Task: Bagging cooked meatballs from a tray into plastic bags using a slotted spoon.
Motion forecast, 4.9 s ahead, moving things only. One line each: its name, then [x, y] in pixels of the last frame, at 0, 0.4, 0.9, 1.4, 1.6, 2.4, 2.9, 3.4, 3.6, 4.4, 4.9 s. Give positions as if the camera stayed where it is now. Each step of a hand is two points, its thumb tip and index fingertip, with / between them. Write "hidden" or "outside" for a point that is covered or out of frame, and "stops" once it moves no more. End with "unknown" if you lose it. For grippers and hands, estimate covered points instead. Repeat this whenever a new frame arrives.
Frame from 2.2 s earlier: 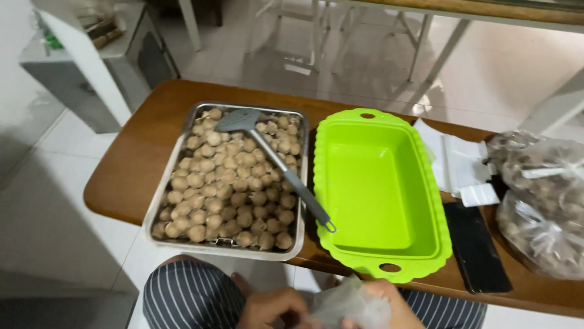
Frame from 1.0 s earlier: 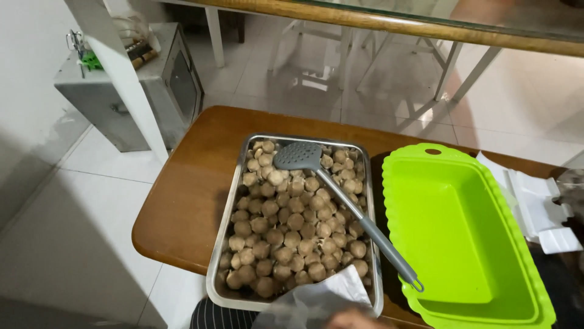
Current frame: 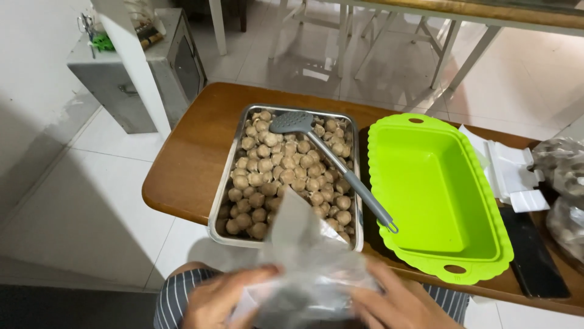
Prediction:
clear plastic bag: [308, 270] [198, 137] [203, 127] [222, 130] [221, 127] [231, 123] [231, 122] [231, 122] [230, 122] [209, 119] [208, 134]
gray slotted spoon: [332, 159] [335, 161] [348, 163] [365, 155] [386, 155] [400, 176] [404, 177] [391, 178] [401, 175] [405, 177] [401, 147]
scoop of three meatballs: hidden hidden hidden hidden hidden hidden hidden hidden [334, 149] [326, 143] [301, 103]
left hand: [258, 307]/[276, 272] [133, 129]/[128, 111] [166, 130]/[160, 123] [194, 129]/[196, 128] [192, 128]/[198, 128] [207, 132]/[216, 132] [209, 131]/[218, 132] [209, 132]/[216, 132] [207, 131]/[216, 133] [186, 125]/[187, 118] [177, 126]/[186, 135]
right hand: [358, 311]/[346, 264] [345, 190]/[340, 156] [327, 157]/[317, 123] [337, 134]/[337, 122] [359, 129]/[364, 125] [367, 141]/[374, 140] [371, 145]/[373, 142] [360, 151]/[360, 152] [369, 151]/[368, 155] [358, 154]/[355, 159] [343, 121]/[329, 129]

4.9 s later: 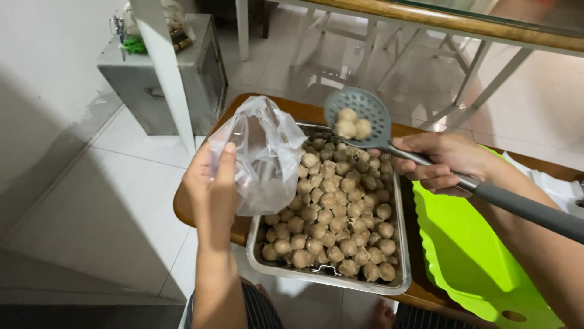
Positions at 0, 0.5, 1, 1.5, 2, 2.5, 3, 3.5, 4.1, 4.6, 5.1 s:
clear plastic bag: [260, 155] [241, 169] [233, 156] [236, 158] [234, 157] [235, 158] [236, 158] [235, 158] [235, 158] [231, 156] [220, 157]
gray slotted spoon: [452, 175] [325, 194] [390, 176] [407, 189] [426, 198] [451, 202] [408, 206] [412, 201] [431, 187] [350, 174] [361, 159]
scoop of three meatballs: [352, 124] [256, 158] hidden hidden hidden hidden hidden hidden hidden hidden hidden
scoop of two meatballs: hidden hidden hidden hidden hidden hidden hidden hidden [355, 145] [259, 125] hidden
left hand: [230, 145]/[238, 155] [220, 138]/[231, 146] [195, 146]/[202, 145] [202, 145]/[208, 149] [199, 146]/[204, 150] [199, 148]/[204, 152] [202, 146]/[206, 151] [199, 145]/[204, 151] [200, 148]/[204, 149] [197, 148]/[201, 137] [179, 150]/[179, 135]
right hand: [397, 147]/[380, 154] [286, 161]/[287, 162] [344, 136]/[341, 136] [382, 162]/[384, 155] [395, 170]/[391, 167] [406, 172]/[403, 183] [385, 177]/[381, 175] [383, 173]/[379, 176] [387, 160]/[382, 166] [301, 137]/[296, 142] [324, 123]/[331, 117]

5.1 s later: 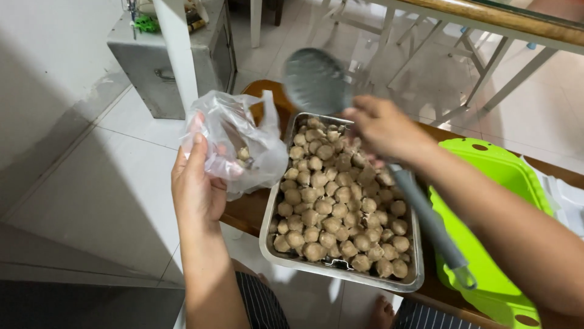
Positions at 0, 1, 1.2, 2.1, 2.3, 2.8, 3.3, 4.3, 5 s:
clear plastic bag: [237, 144] [248, 145] [248, 143] [244, 144] [241, 145] [228, 155] [233, 151] stops
gray slotted spoon: [381, 155] [436, 198] [442, 192] [451, 179] [409, 178] [314, 183] [441, 177] [454, 186] [459, 187]
scoop of four meatballs: hidden hidden [376, 151] [356, 116] [299, 111] hidden hidden hidden hidden
single meatball: hidden hidden hidden hidden hidden hidden hidden [373, 155] [375, 140]
left hand: [197, 135]/[197, 120] [217, 135]/[217, 124] [218, 133]/[218, 123] [212, 136]/[210, 119] [208, 137]/[204, 118] [195, 138]/[192, 120] [199, 138]/[190, 118] stops
right hand: [347, 116]/[352, 110] [408, 167]/[407, 177] [412, 169]/[409, 179] [397, 142]/[395, 150] [347, 135]/[344, 146] [284, 142]/[281, 137] [408, 139]/[409, 132] [418, 162]/[420, 179] [418, 154]/[417, 169]

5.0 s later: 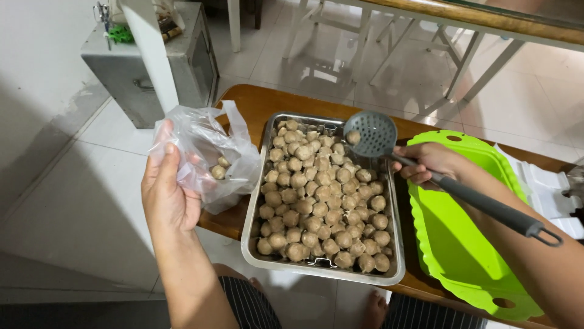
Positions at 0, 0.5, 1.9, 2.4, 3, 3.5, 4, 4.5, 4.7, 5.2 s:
clear plastic bag: [210, 156] [205, 160] [223, 153] [222, 153] [219, 153] [218, 154] [214, 155] [204, 161] [203, 156] [209, 157]
gray slotted spoon: [436, 177] [334, 172] [406, 194] [413, 183] [422, 189] [435, 186] [401, 164] [306, 175] [362, 162] [418, 194]
single meatball: [353, 137] [227, 125] hidden hidden hidden hidden hidden hidden hidden hidden
scoop of three meatballs: hidden hidden hidden [343, 147] [344, 146] [357, 142] [298, 108] hidden hidden hidden
left hand: [172, 147]/[165, 127] [169, 146]/[161, 127] [191, 139]/[186, 124] [189, 140]/[184, 126] [186, 142]/[181, 126] [183, 143]/[175, 127] [180, 143]/[172, 125] [165, 146]/[158, 130] [163, 146]/[156, 129] [169, 146]/[161, 128]
right hand: [395, 148]/[395, 163] [285, 126]/[279, 131] [378, 160]/[379, 161] [381, 160]/[374, 165] [385, 165]/[378, 170] [395, 161]/[385, 165] [345, 129]/[340, 138] [264, 135]/[268, 131] [322, 121]/[322, 119] [388, 159]/[390, 157]

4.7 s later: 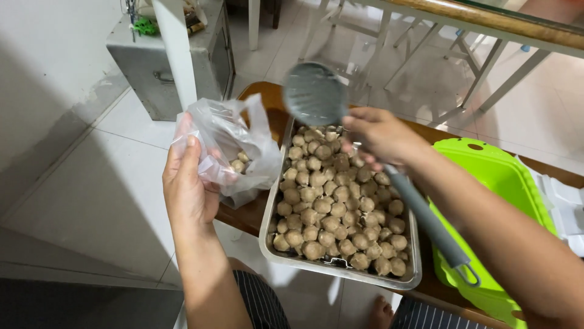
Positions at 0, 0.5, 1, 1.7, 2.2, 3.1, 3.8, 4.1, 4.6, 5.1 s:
gray slotted spoon: [383, 164] [434, 201] [440, 190] [443, 197] [451, 188] [364, 169] [431, 202] [449, 209] [431, 192] [445, 191]
scoop of two meatballs: hidden hidden hidden [363, 158] [368, 138] hidden hidden hidden hidden hidden
right hand: [346, 122]/[345, 120] [406, 163]/[408, 162] [407, 167]/[405, 175] [404, 172]/[392, 177] [408, 155]/[402, 162] [318, 120]/[316, 118] [409, 179]/[393, 150] [417, 172]/[412, 157] [402, 162]/[399, 167] [408, 166]/[401, 172]

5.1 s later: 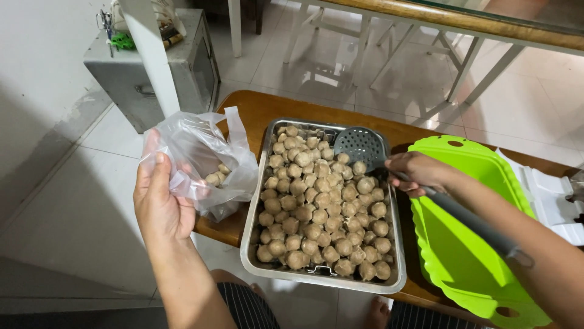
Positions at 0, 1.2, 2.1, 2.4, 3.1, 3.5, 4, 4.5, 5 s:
gray slotted spoon: [427, 189] [410, 191] [416, 195] [407, 192] [418, 171] [348, 166] [312, 175] [408, 180] [411, 189]
scoop of three meatballs: hidden hidden [341, 160] [335, 155] [339, 129] [241, 115] hidden hidden hidden
left hand: [161, 155]/[152, 137] [157, 154]/[151, 136] [158, 156]/[150, 139] [160, 156]/[151, 138] [160, 156]/[151, 138] [154, 155]/[145, 138] [148, 157]/[141, 140] [156, 157]/[146, 139] [157, 156]/[147, 139]
right hand: [389, 166]/[383, 172] [376, 168]/[371, 172] [382, 171]/[376, 177] [373, 170]/[366, 173] [376, 145]/[372, 151] [292, 130]/[286, 137] [264, 134]/[263, 132] [380, 148]/[379, 137] [377, 161]/[374, 164]

